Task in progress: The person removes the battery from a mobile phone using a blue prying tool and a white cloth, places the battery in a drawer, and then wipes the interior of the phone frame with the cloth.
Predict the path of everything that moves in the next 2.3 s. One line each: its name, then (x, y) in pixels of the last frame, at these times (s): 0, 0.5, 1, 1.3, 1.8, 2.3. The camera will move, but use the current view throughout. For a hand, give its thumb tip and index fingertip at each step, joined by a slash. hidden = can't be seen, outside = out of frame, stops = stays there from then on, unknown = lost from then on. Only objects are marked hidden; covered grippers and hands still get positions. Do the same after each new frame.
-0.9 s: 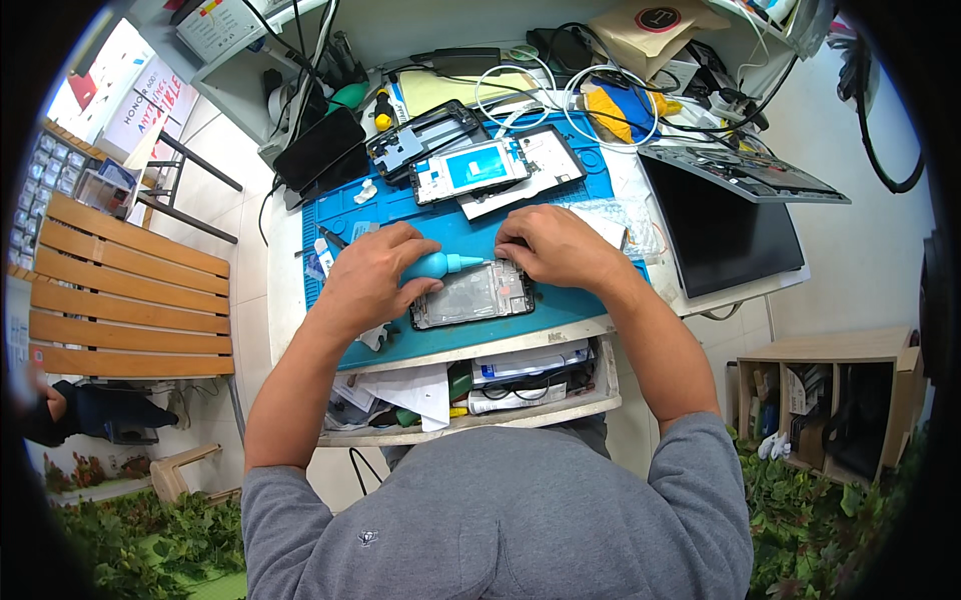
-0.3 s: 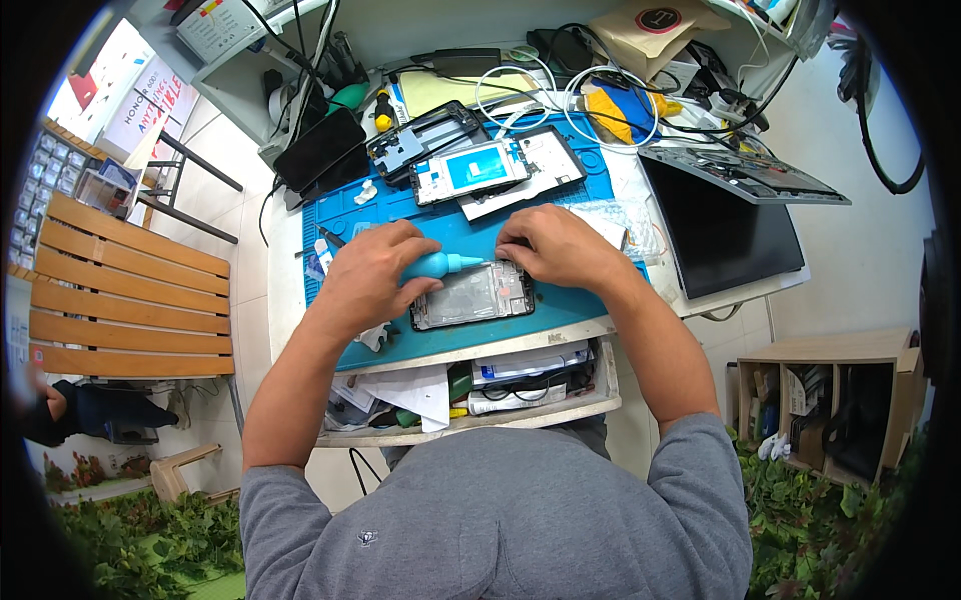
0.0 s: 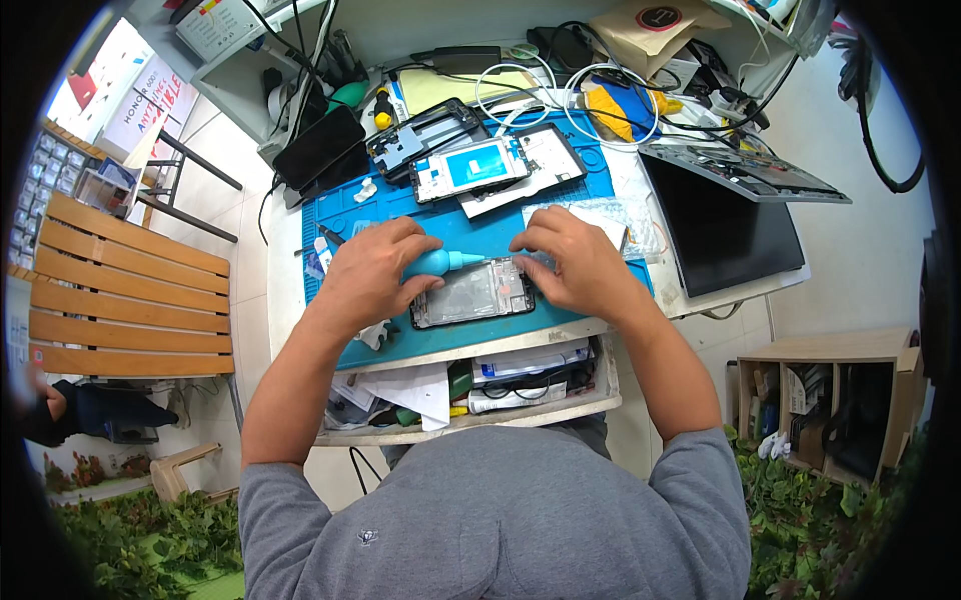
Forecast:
light blue squeeze bottle: (438, 262) (441, 259) (438, 258) (427, 264) (292, 192) (319, 186)
left hand: (434, 283)/(434, 248) (433, 282)/(436, 246) (429, 280)/(431, 244) (424, 282)/(423, 247) (303, 192)/(286, 178) (336, 200)/(287, 164)
right hand: (523, 262)/(518, 255) (530, 268)/(506, 258) (528, 269)/(508, 259) (527, 271)/(509, 259) (523, 311)/(521, 255) (525, 312)/(525, 258)

